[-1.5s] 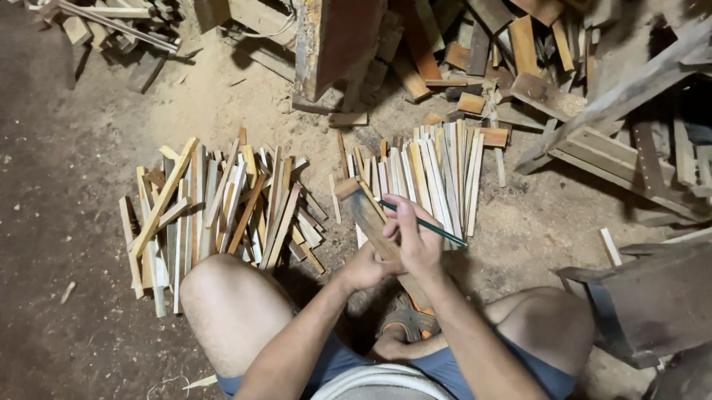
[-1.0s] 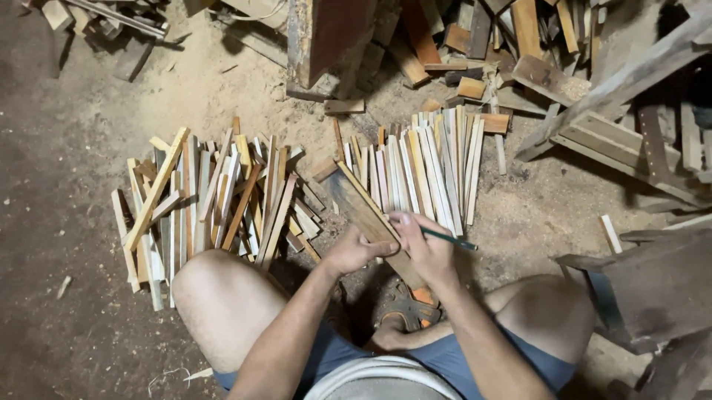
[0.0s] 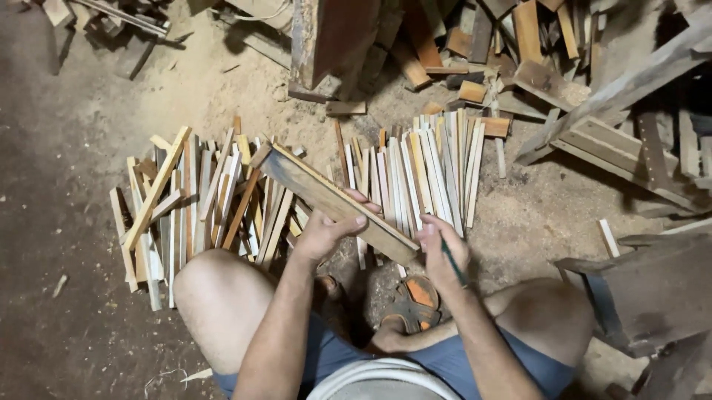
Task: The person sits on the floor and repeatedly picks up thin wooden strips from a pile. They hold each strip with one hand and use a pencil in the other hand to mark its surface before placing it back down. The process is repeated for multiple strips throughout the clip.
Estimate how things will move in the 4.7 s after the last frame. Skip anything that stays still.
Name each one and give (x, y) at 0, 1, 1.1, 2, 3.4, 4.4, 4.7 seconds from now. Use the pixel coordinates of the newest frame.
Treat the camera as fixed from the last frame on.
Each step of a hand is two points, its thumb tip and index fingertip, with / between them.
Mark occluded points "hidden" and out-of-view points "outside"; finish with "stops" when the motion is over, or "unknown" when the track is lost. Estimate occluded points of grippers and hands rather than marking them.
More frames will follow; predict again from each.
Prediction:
dark green pencil: (448, 256) (415, 247) (417, 248) (401, 239) (425, 251) (415, 264) (425, 224)
wooden template board with end block: (337, 207) (389, 205) (390, 207) (382, 204) (394, 189) (350, 213) (381, 233)
yellow-brown wooden strip: (345, 197) (374, 216) (372, 217) (367, 216) hidden hidden hidden
pink-tipped tan wooden strip: (277, 224) (277, 224) (277, 224) (277, 224) (346, 198) (356, 199) (386, 216)
left hand: (368, 222)/(365, 197) (385, 227)/(377, 225) (378, 227)/(369, 224) (311, 213)/(306, 212) (367, 211)/(365, 197) (380, 230)/(378, 207) (406, 259)/(407, 233)
right hand: (435, 222)/(425, 214) (382, 243)/(401, 231) (383, 243)/(403, 231) (376, 238)/(393, 228) (393, 242)/(415, 222) (402, 240)/(412, 217) (413, 197)/(388, 194)

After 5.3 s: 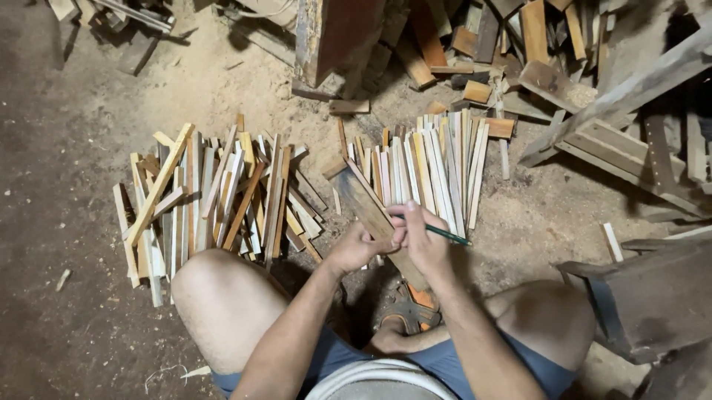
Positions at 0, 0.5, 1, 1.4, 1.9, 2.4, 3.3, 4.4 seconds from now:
dark green pencil: (431, 229) (449, 239) (428, 208) (447, 236) (413, 237) (404, 226) (369, 228) (369, 220)
wooden template board with end block: (378, 226) (331, 196) (386, 230) (362, 208) (391, 191) (394, 188) (346, 188) (347, 181)
pink-tipped tan wooden strip: (380, 208) (338, 184) (355, 190) (368, 194) (374, 191) (377, 191) (364, 183) (364, 183)
pale pinkish wooden strip: hidden hidden hidden hidden hidden hidden (275, 183) (300, 170)
left hand: (397, 245)/(397, 228) (355, 202)/(349, 180) (404, 259)/(406, 239) (389, 222)/(386, 200) (384, 212)/(385, 204) (394, 212)/(388, 207) (283, 206)/(281, 207) (314, 203)/(309, 202)
right hand: (408, 200)/(388, 208) (433, 222)/(420, 234) (407, 173)/(383, 178) (430, 214)/(410, 225) (386, 232)/(398, 219) (395, 222)/(406, 217) (346, 227)/(362, 215) (339, 218)/(354, 207)

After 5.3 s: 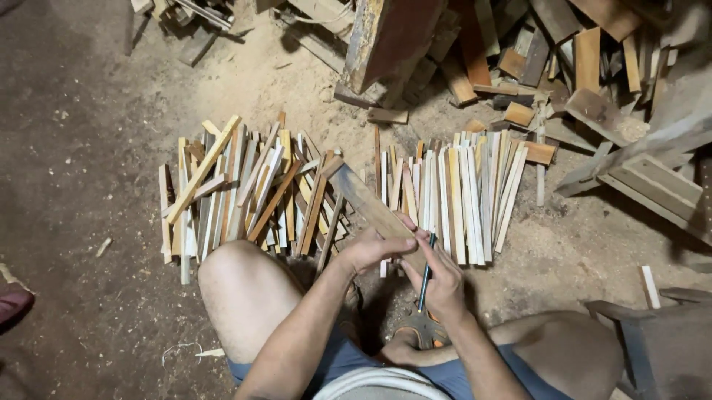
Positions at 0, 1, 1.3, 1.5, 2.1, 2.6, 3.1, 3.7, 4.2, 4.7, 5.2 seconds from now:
dark green pencil: (426, 272) (470, 252) (450, 233) (460, 259) (483, 251) (458, 222) (446, 246) (433, 236) (423, 234) (400, 234) (405, 233)
wooden template board with end block: (380, 217) (396, 231) (399, 241) (379, 228) (356, 203) (406, 241) (391, 214) (427, 205) (426, 198) (393, 196) (387, 187)
pale pinkish wooden strip: hidden (402, 218) (405, 221) (386, 212) (363, 191) (380, 198) (396, 205) (417, 219) (413, 208) stops
grey-beige wooden strip: (330, 233) (330, 233) (330, 233) (330, 233) (330, 233) (330, 233) (330, 233) (330, 233) (330, 233) (336, 220) (355, 174)
left hand: (425, 242)/(422, 224) (416, 266)/(418, 250) (430, 275)/(433, 260) (414, 252)/(417, 232) (385, 214)/(386, 194) (431, 278)/(433, 266) (418, 226)/(417, 214) (441, 221)/(432, 221) (394, 216)/(384, 219) (332, 238)/(329, 239) (373, 196)/(366, 203)
right hand: (406, 261)/(417, 239) (459, 220)/(436, 212) (427, 203)/(403, 205) (439, 232)/(420, 239) (465, 233)/(452, 244) (430, 187)/(405, 196) (414, 242)/(435, 217) (421, 235)/(435, 231) (415, 234)/(435, 224) (388, 234)/(405, 221) (391, 231)/(409, 217)

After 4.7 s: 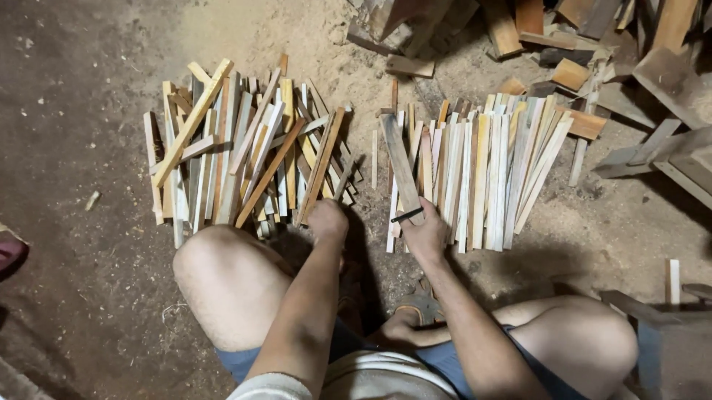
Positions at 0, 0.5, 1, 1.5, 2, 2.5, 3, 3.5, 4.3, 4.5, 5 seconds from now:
dark green pencil: (407, 214) (413, 220) (430, 262) (419, 272) (472, 283) (456, 264) (479, 262) (480, 264) (424, 260) (438, 240) (444, 217)
wooden template board with end block: (402, 170) (395, 166) (403, 197) (366, 229) (376, 231) (373, 229) (353, 226) (393, 244) (380, 204) (428, 176) (445, 174)
grey-beige wooden strip: (337, 194) (356, 166) (364, 230) (369, 244) (383, 252) (385, 237) (367, 246) (407, 255) (398, 213) (435, 215) (455, 207)
left hand: (333, 211)/(330, 211) (378, 181)/(370, 188) (410, 229)/(405, 227) (416, 263)/(418, 239) (412, 256)/(417, 234) (418, 266)/(424, 240) (400, 249)/(406, 227) (428, 277)/(432, 263) (419, 217)/(415, 206) (440, 215)/(424, 196) (453, 203)/(448, 207)
right hand: (394, 214)/(414, 198) (398, 220)/(419, 200) (406, 253)/(433, 223) (404, 264)/(419, 247) (454, 259)/(458, 231) (420, 239)/(403, 234) (447, 242)/(430, 245) (444, 230)/(423, 229) (404, 257)/(427, 221) (422, 230)/(441, 214) (437, 213)/(454, 207)

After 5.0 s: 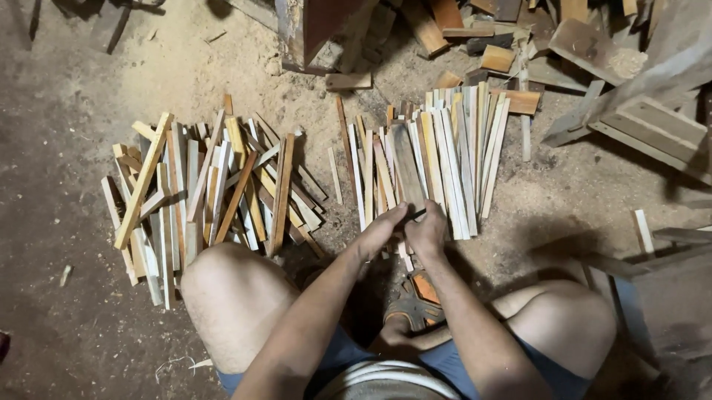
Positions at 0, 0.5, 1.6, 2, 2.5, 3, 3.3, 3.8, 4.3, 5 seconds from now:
dark green pencil: (415, 214) (385, 228) (374, 220) (422, 257) (399, 283) (398, 279) (442, 282) (424, 265) (413, 256) (465, 252)
wooden template board with end block: (407, 174) (366, 183) (349, 173) (385, 177) (331, 239) (328, 238) (347, 248) (341, 244) (353, 252) (302, 232)
cream-white wooden strip: hidden hidden (297, 172) (312, 218) (339, 226) (333, 224) (357, 236) (348, 225) (356, 230) (309, 219)
left hand: (409, 198)/(411, 204) (325, 205)/(323, 205) (341, 209)/(333, 208) (343, 223)/(342, 213) (390, 271)/(389, 239) (376, 268)/(376, 240) (388, 274)/(389, 247) (398, 275)/(396, 250) (399, 281)/(389, 271) (339, 244)/(337, 218)
right hand: (407, 212)/(423, 204) (371, 225)/(388, 207) (355, 219)/(369, 202) (389, 246)/(416, 215) (378, 272)/(387, 251) (381, 269)/(388, 250) (428, 252)/(402, 235) (395, 237)/(375, 246) (385, 222)/(359, 231) (442, 231)/(429, 245)

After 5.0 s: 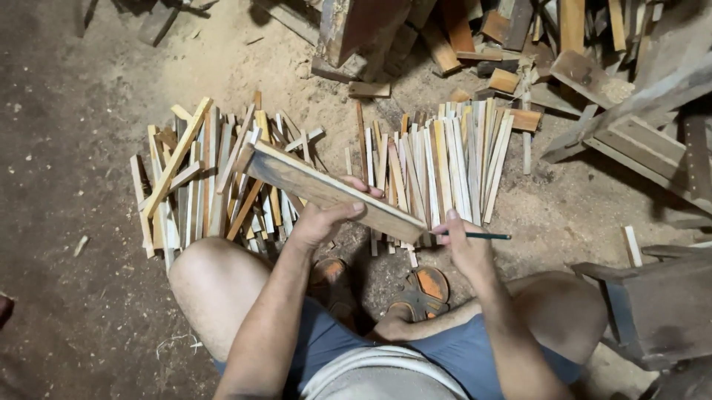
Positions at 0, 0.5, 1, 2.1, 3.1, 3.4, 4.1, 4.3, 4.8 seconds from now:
dark green pencil: (472, 234) (432, 210) (452, 239) (427, 211) (470, 212) (499, 221) (493, 226) (494, 226) (476, 228)
wooden template board with end block: (332, 194) (383, 226) (365, 200) (422, 162) (466, 144) (497, 148) (487, 152) (491, 154) (452, 160)
cream-white wooden strip: (339, 183) (389, 210) (371, 187) hidden hidden hidden hidden hidden hidden
light tan wooden strip: (311, 184) (311, 184) (311, 184) (311, 184) (451, 131) (470, 132) (469, 156) stops
left hand: (365, 208)/(364, 186) (423, 261)/(428, 246) (397, 215)/(398, 199) (333, 178)/(325, 178) (451, 169)/(452, 166) (479, 170)/(477, 166) (486, 194)/(494, 180) (470, 197)/(477, 185) (486, 196)/(490, 179)
right hand: (452, 214)/(438, 228) (405, 177)/(378, 188) (411, 217)/(412, 208) (414, 204)/(431, 192) (444, 192)/(466, 191) (473, 199)/(489, 193) (468, 212)/(503, 200) (466, 215)/(502, 200) (455, 213)/(482, 198)

